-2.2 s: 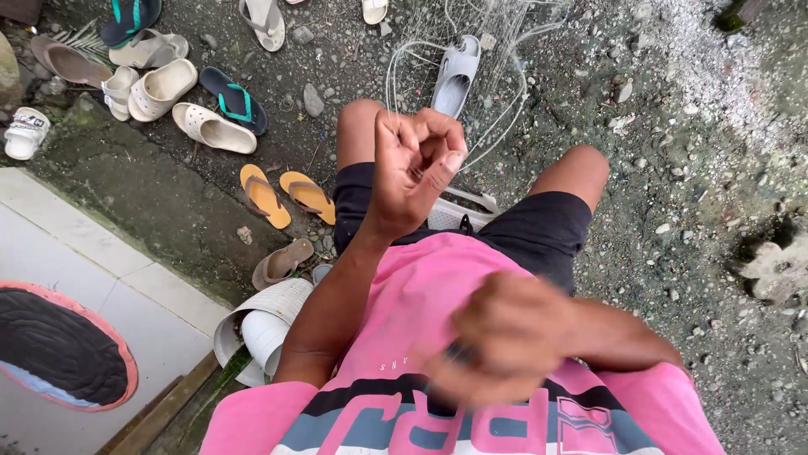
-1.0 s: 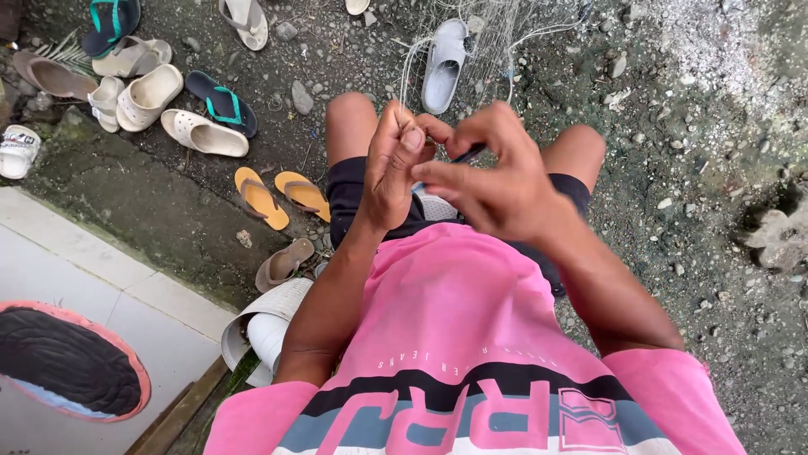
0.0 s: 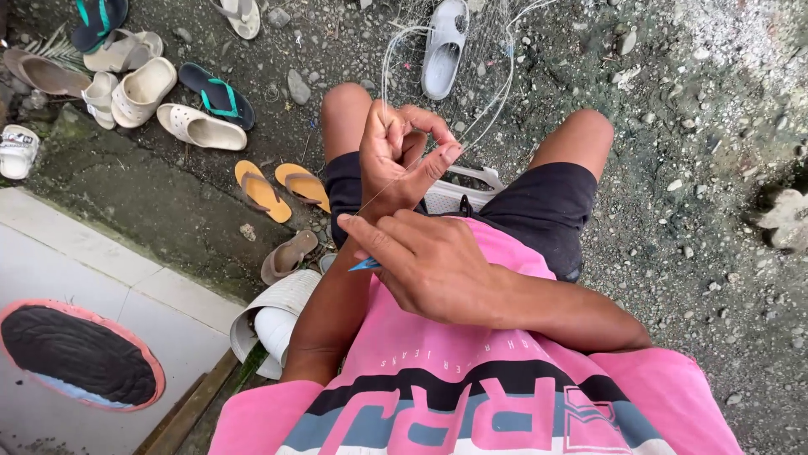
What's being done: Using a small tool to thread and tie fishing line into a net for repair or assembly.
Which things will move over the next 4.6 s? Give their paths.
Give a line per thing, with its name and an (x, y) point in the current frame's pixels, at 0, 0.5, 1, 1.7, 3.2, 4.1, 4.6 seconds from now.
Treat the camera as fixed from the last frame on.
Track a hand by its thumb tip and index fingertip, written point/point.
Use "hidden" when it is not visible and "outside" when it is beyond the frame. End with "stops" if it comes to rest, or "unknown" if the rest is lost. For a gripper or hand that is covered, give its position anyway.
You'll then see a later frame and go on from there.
blue netting needle: (370, 263) (385, 272) (404, 292) (526, 138) (448, 331) (421, 296) hidden
clear fishing net with white edge line: (480, 70) (468, 72) (462, 81) (476, 93) (531, 90) (487, 102) (458, 103)
left hand: (460, 142)/(408, 144) (449, 141)/(410, 154) (440, 145)/(400, 153) (422, 138)/(414, 160) (479, 139)/(465, 166) (443, 155)/(413, 173) (385, 149)/(392, 161)
right hand: (365, 256)/(344, 222) (365, 250)/(336, 226) (407, 272)/(386, 258) (540, 146)/(523, 101) (441, 350)/(430, 365) (419, 287)/(404, 271) (472, 239)/(442, 208)

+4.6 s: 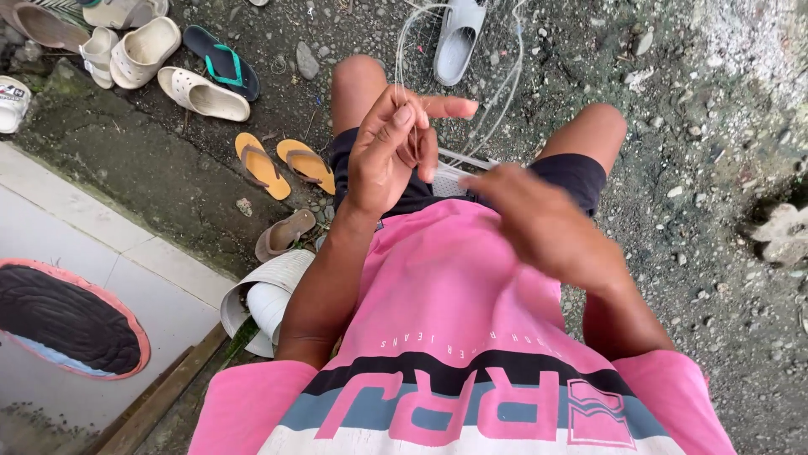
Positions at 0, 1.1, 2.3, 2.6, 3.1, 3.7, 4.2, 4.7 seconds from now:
blue netting needle: hidden (407, 281) (437, 149) (451, 168) (520, 145) outside stops
clear fishing net with white edge line: (490, 70) (490, 54) (492, 42) (531, 42) (511, 34) (499, 35) (458, 24) (456, 17)
left hand: (410, 112)/(415, 127) (441, 152)/(412, 136) (436, 111)/(421, 122) (473, 90)/(460, 131) (444, 102)/(452, 91) (437, 110)/(439, 98) (410, 123)/(413, 112) (390, 114)/(391, 104)
right hand: (489, 213)/(462, 180) (414, 361)/(399, 371) (445, 148)/(447, 147) (453, 191)/(444, 180) (522, 151)/(508, 139) (563, 82)/(591, 72) (486, 46)/(521, 51) (582, 36)/(612, 21)

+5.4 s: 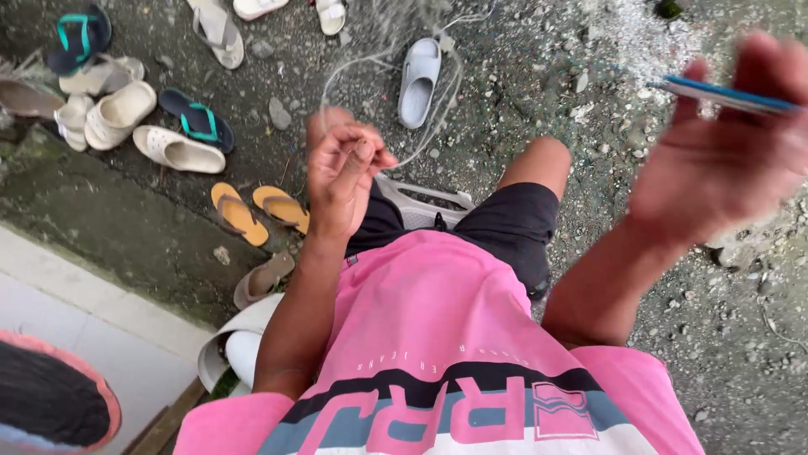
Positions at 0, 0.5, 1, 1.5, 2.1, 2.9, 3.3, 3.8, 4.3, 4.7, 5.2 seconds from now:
blue netting needle: (726, 96) (485, 306) (446, 202) (423, 140) (567, 225) (525, 174) (546, 131) (548, 122) (479, 231) (410, 263) (379, 172)
clear fishing net with white edge line: (391, 70) (379, 73) (376, 72) (388, 69) (459, 92) (446, 97) (447, 102) (444, 102) (422, 102) (413, 111) (404, 99)
left hand: (370, 150)/(367, 143) (384, 158)/(363, 146) (379, 154)/(355, 156) (364, 142)/(368, 156) (415, 116)/(422, 139) (365, 126)/(384, 156) (375, 134)/(389, 164) (377, 137)/(389, 165) (351, 134)/(367, 165) (379, 175)/(379, 187) (367, 161)/(390, 170)
right hand: (795, 134)/(788, 64) (508, 307)/(466, 309) (431, 191)/(422, 176) (399, 142)/(404, 137) (591, 226)/(559, 230) (493, 189)/(485, 183) (513, 141)/(498, 140) (516, 121)/(503, 121) (455, 247)/(433, 233) (430, 280)/(384, 253) (389, 157)/(397, 153)

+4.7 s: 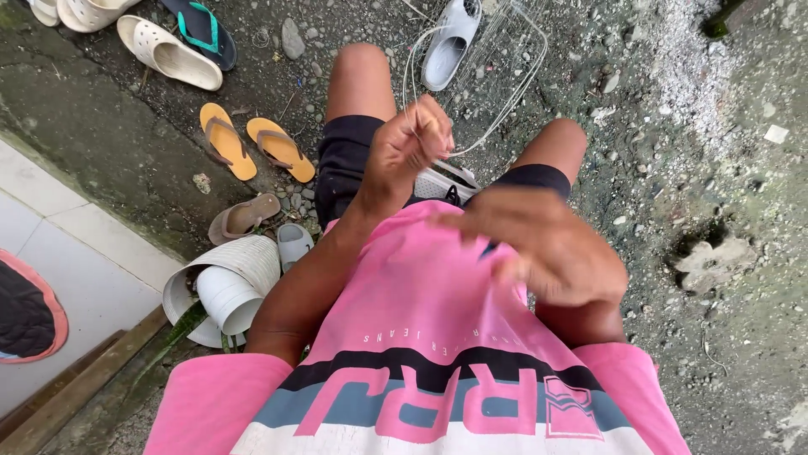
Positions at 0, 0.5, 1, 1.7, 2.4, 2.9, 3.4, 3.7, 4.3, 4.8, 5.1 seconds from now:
blue netting needle: (490, 248) (462, 135) (462, 133) (462, 130) (440, 188) (464, 249) (529, 200) (476, 221) (502, 207) (493, 184) (488, 171)
clear fishing net with white edge line: (499, 73) (490, 57) (530, 50) (524, 55) (527, 72) (499, 69) (486, 46) (499, 51) (512, 50) (523, 75) (523, 75)
left hand: (442, 139)/(432, 151) (428, 119)/(448, 134) (459, 100)/(471, 123) (448, 90)/(460, 130) (451, 94)/(450, 136) (431, 84)/(419, 116) (413, 76)/(448, 69) (419, 82)/(446, 87) (437, 79)/(440, 72) (450, 105)/(457, 98) (466, 125)/(465, 113)
right hand: (506, 270)/(437, 227) (467, 120)/(474, 119) (450, 145)/(445, 115) (461, 139)/(474, 135) (403, 237)/(380, 247) (461, 240)/(440, 214) (491, 190)/(477, 183) (454, 239)/(439, 200) (477, 211)/(465, 204) (430, 202)/(407, 171) (434, 196)/(415, 166)

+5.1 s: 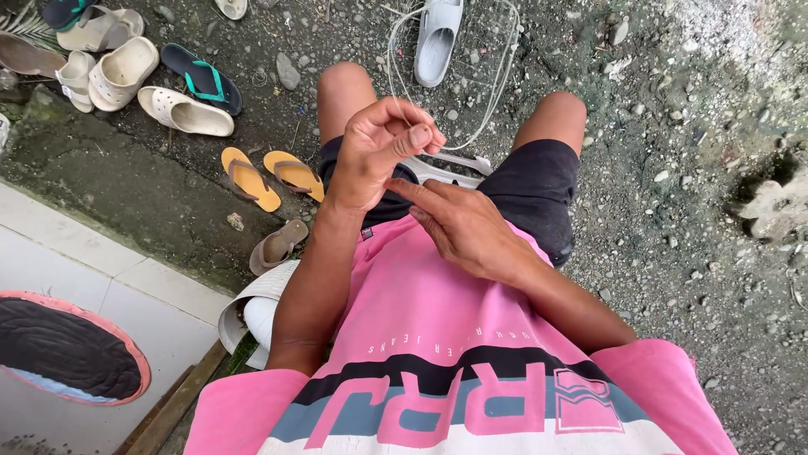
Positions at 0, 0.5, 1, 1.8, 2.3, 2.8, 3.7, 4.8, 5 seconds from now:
blue netting needle: (464, 171) (451, 151) (464, 151) (704, 114) (657, 88) (498, 155) (453, 139) (481, 177) (540, 146)
clear fishing net with white edge line: (477, 70) (474, 66) (485, 67) (463, 64) (441, 68) (456, 56) (437, 46) (470, 37) (483, 44)
left hand: (431, 132)/(429, 120) (427, 119)/(423, 112) (446, 134)/(440, 127) (404, 133)/(401, 128) (394, 140)/(389, 135) (420, 141)/(407, 129) (414, 144)/(401, 129) (425, 145)/(409, 125) (441, 157)/(423, 139)
right hand: (413, 208)/(390, 182) (456, 166)/(471, 149) (460, 144)/(496, 113) (729, 119)/(717, 97) (655, 94)/(660, 73) (463, 175)/(451, 167) (443, 92)/(437, 90) (460, 128)/(458, 137) (519, 164)/(508, 130)

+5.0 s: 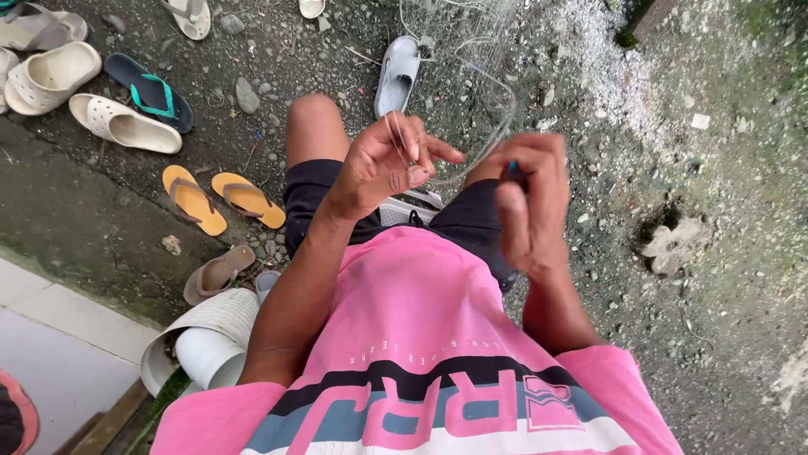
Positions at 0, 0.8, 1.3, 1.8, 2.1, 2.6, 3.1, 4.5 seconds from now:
blue netting needle: (514, 168) (471, 162) (456, 223) (550, 199) (507, 187) (459, 253) (455, 255) (494, 199)
clear fishing net with white edge line: (467, 82) (480, 69) (477, 101) (477, 109) (474, 112) (474, 123) (474, 129) (453, 80)
left hand: (426, 174)/(410, 158) (435, 189)/(421, 171) (436, 176)/(424, 166) (440, 173)/(424, 164) (433, 173)/(419, 161) (432, 184)/(420, 172) (436, 181)/(418, 170) (449, 151)/(395, 146)
right hand: (498, 182)/(486, 154) (451, 190)/(439, 168) (452, 217)/(495, 183) (584, 225)/(585, 208) (487, 195)/(499, 176) (461, 236)/(438, 218) (465, 232)/(432, 221) (488, 210)/(458, 202)

